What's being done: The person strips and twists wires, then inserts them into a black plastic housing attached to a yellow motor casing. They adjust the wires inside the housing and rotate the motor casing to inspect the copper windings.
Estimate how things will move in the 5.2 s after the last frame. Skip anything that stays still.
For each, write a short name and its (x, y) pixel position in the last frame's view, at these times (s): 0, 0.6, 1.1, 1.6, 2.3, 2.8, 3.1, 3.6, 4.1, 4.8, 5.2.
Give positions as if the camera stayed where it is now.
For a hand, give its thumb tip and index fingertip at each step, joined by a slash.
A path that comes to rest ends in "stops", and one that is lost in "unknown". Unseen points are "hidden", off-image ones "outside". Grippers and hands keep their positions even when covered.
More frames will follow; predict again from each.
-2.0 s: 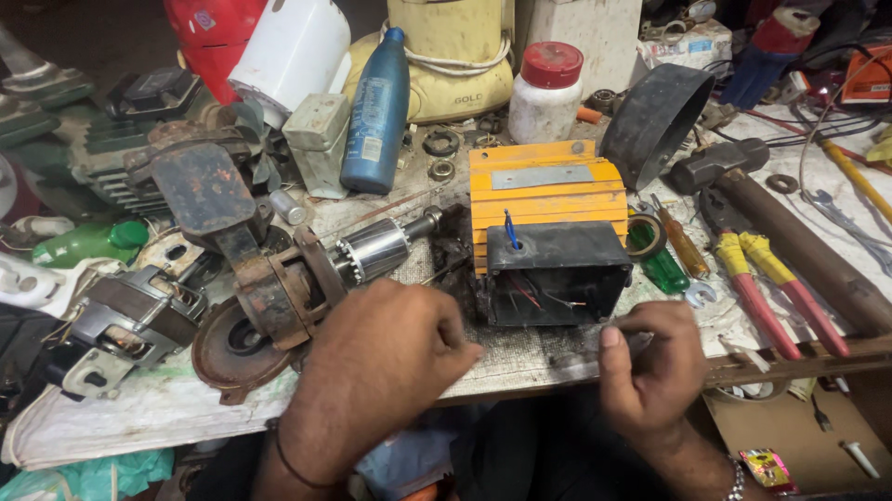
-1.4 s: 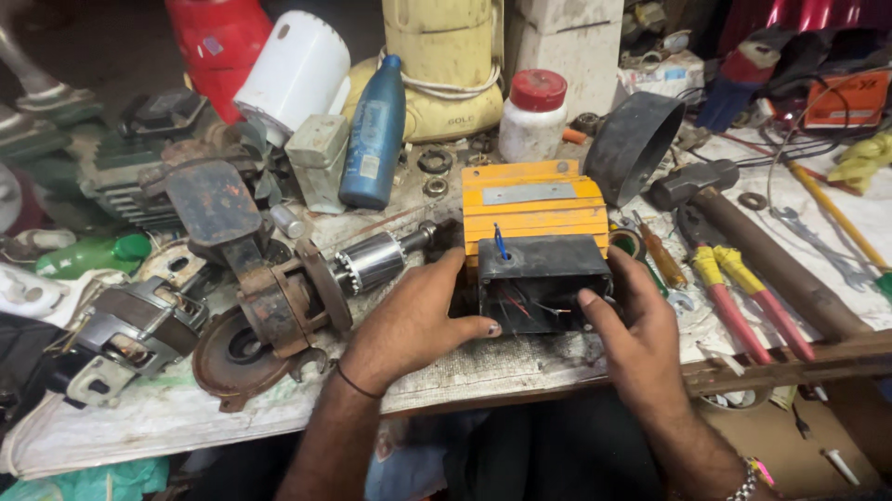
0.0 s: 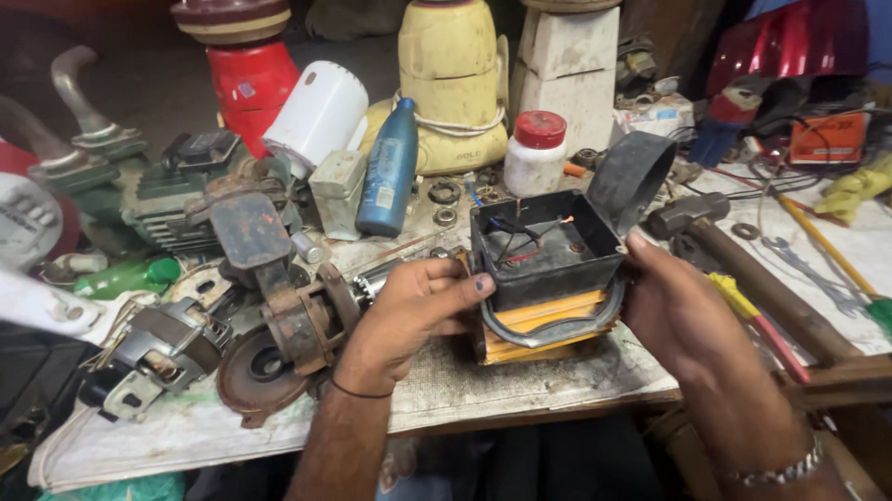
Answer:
left hand: (484, 282)/(491, 281) (509, 352)/(465, 206) (500, 291)/(454, 216) (458, 258)/(454, 241) (464, 279)/(465, 250) (460, 273)/(444, 256) (460, 273)/(445, 265) (460, 276)/(450, 255) (465, 274)/(458, 262) stops
right hand: (638, 237)/(601, 224) (576, 347)/(629, 278) (587, 342)/(634, 285) (588, 340)/(625, 287) (588, 340)/(625, 287) (583, 340)/(619, 289) (583, 342)/(619, 290) (583, 341)/(621, 289) (578, 344)/(623, 287) (606, 240)/(594, 224) (609, 240)/(593, 218)

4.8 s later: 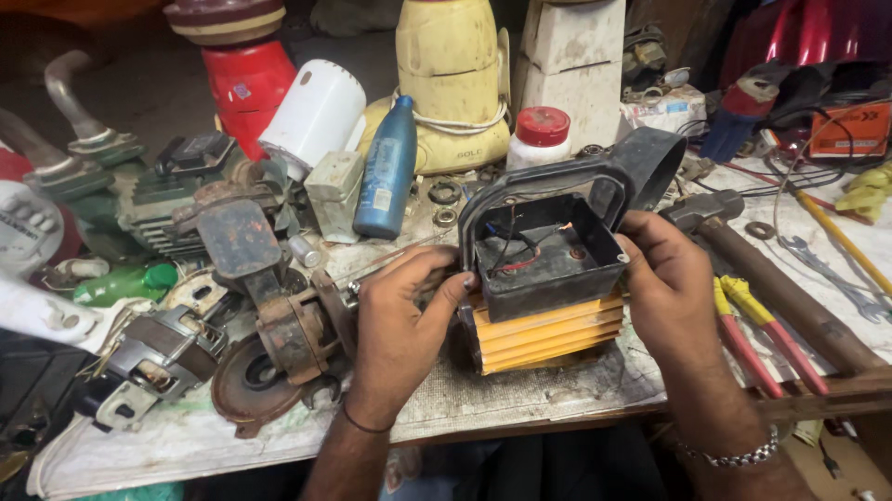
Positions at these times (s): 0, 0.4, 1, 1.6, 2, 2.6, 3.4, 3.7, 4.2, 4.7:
left hand: (468, 278)/(456, 260) (470, 278)/(463, 263) (468, 277)/(457, 265) (469, 288)/(467, 253) (465, 285)/(463, 268) (468, 280)/(461, 262) (469, 275)/(462, 265) (466, 283)/(465, 251) (464, 285)/(466, 254) (456, 295)/(468, 281)
right hand: (612, 240)/(599, 223) (615, 240)/(598, 218) (618, 239)/(605, 220) (620, 241)/(606, 221) (617, 242)/(603, 225) (620, 241)/(608, 222) (619, 238)/(604, 223) (618, 241)/(606, 219) (615, 245)/(607, 225) (639, 252)/(614, 223)

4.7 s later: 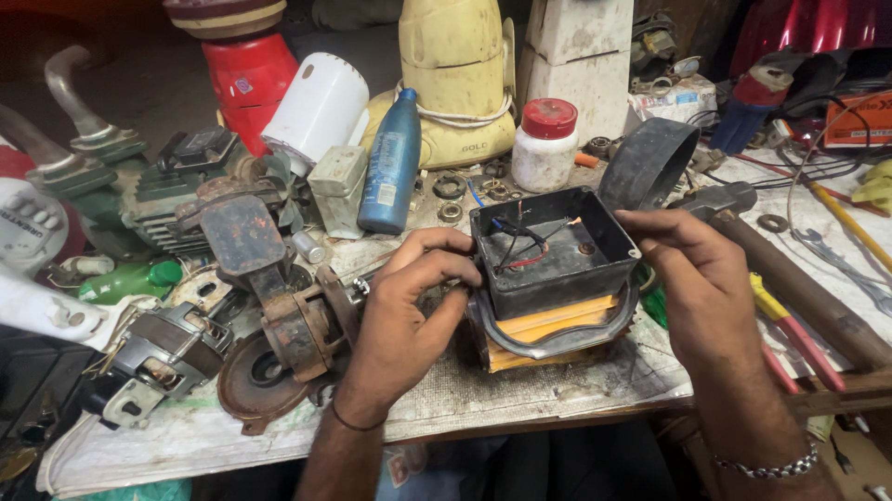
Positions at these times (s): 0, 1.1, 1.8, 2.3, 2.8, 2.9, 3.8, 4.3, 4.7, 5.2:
yellow motor casing with black terminal box: (553, 281) (549, 269) (531, 253) (532, 248) (573, 254) (574, 255) (564, 252) (576, 258) (572, 253) (564, 249)
left hand: (462, 291)/(474, 276) (506, 358)/(468, 224) (536, 300)/(472, 260) (501, 285)/(456, 255) (516, 292)/(510, 274) (518, 293)/(512, 281) (515, 307)/(505, 277) (546, 305)/(522, 270) (533, 283)/(512, 252) (521, 274)/(505, 245)
right hand: (648, 246)/(623, 217) (574, 340)/(656, 219) (523, 365)/(618, 215) (541, 347)/(604, 218) (587, 302)/(651, 217) (589, 302)/(660, 211) (584, 298)/(615, 205) (587, 288)/(614, 218) (569, 358)/(611, 275) (576, 343)/(609, 293)

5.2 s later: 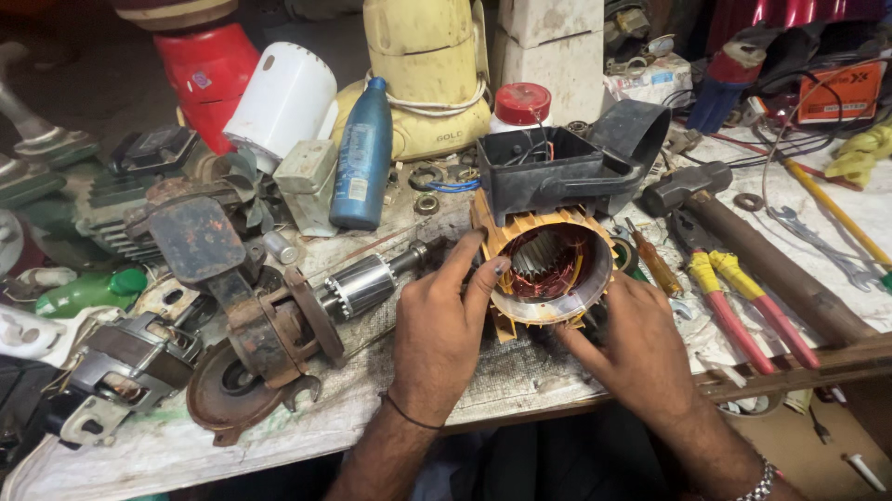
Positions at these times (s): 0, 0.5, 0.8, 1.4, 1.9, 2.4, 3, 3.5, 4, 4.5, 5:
yellow motor casing with black terminal box: (544, 237) (547, 238) (548, 240) (540, 220) (530, 224) (540, 223) (540, 226) (541, 228) (544, 232) (543, 232) (534, 218)
left hand: (499, 264)/(483, 235) (506, 266)/(484, 234) (507, 267)/(484, 235) (491, 221)/(478, 213) (496, 236)/(475, 190) (530, 328)/(474, 209) (529, 336)/(474, 214) (531, 335)/(479, 218) (526, 339)/(482, 221) (513, 345)/(482, 221) (519, 315)/(456, 215)
right hand: (559, 330)/(591, 279) (556, 337)/(590, 279) (559, 335)/(589, 275) (553, 308)/(588, 248) (545, 312)/(584, 239) (557, 313)/(590, 251) (560, 317)/(591, 251) (556, 320)/(608, 246) (556, 320)/(616, 242) (557, 323)/(616, 241) (565, 309)/(606, 238)

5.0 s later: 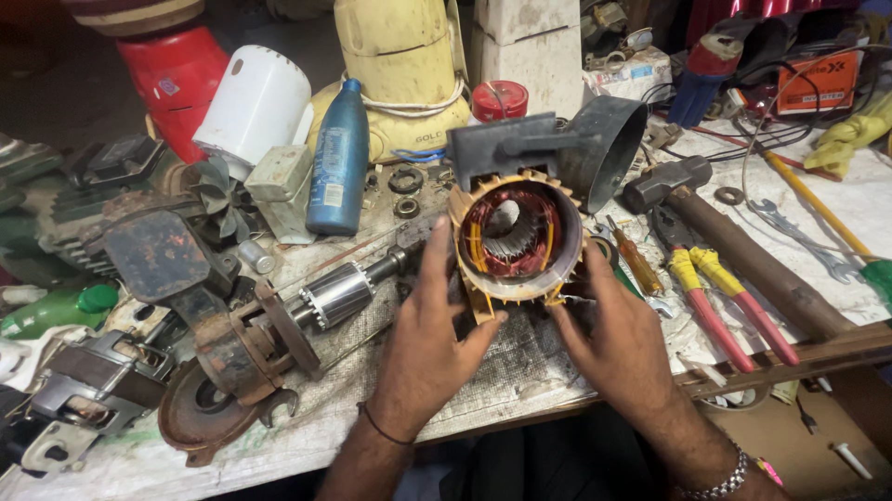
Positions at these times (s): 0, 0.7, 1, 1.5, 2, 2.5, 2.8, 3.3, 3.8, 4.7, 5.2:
yellow motor casing with black terminal box: (516, 218) (505, 188) (506, 185) (508, 187) (509, 198) stops
roll of black electrical tape: (601, 253) (601, 253) (601, 253) (601, 253) (601, 253) (616, 250) (645, 235) stops
green-handled screwdriver: (624, 278) (624, 278) (624, 278) (624, 278) (624, 278) (624, 278) (624, 278) (606, 272) (752, 261) hidden hidden
left hand: (504, 317)/(436, 218) (484, 287)/(472, 276) (482, 284)/(472, 272) (482, 290)/(472, 274) (492, 297)/(473, 291) (495, 298)/(474, 297) (494, 298)/(474, 298) (496, 300)/(475, 295) (500, 296)/(479, 295) (504, 298)/(480, 298) (516, 208)/(435, 149)
right hand: (552, 309)/(589, 236) (544, 307)/(563, 255) (542, 309)/(561, 255) (542, 311)/(566, 255) (547, 307)/(565, 264) (615, 286)/(630, 261) (634, 263)/(651, 245) (597, 288)/(617, 259) (798, 263)/(821, 230) (638, 339)/(719, 285) (573, 312)/(599, 280)

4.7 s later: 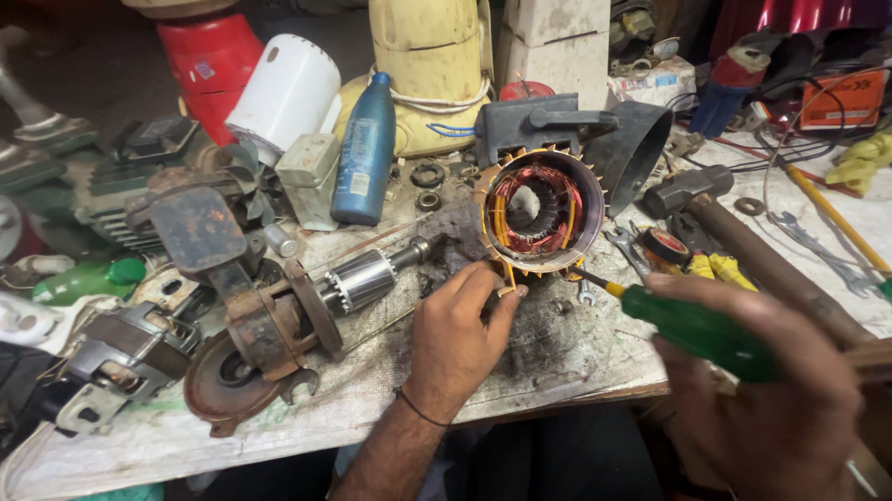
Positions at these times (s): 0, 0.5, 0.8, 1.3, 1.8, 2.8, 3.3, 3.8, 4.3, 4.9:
green-handled screwdriver: (676, 320) (633, 306) (650, 312) hidden hidden hidden hidden (624, 255) (735, 313) (637, 269)
left hand: (519, 295)/(495, 293) (540, 206)/(464, 143) (607, 202)/(557, 99) (597, 137)/(546, 103) (577, 130)/(530, 95) (569, 133)/(523, 101) (564, 142)/(528, 101) (569, 134)/(526, 99) (595, 144)/(535, 103) (604, 156)/(537, 107)
right hand: (654, 339)/(742, 287) (589, 311)/(620, 279) (614, 325)/(623, 299) (661, 291)/(661, 341) (643, 248)/(652, 308) (689, 234)/(667, 294) (655, 239)/(662, 299) (554, 272)/(580, 266) (680, 323)/(683, 300) (592, 328)/(617, 286)

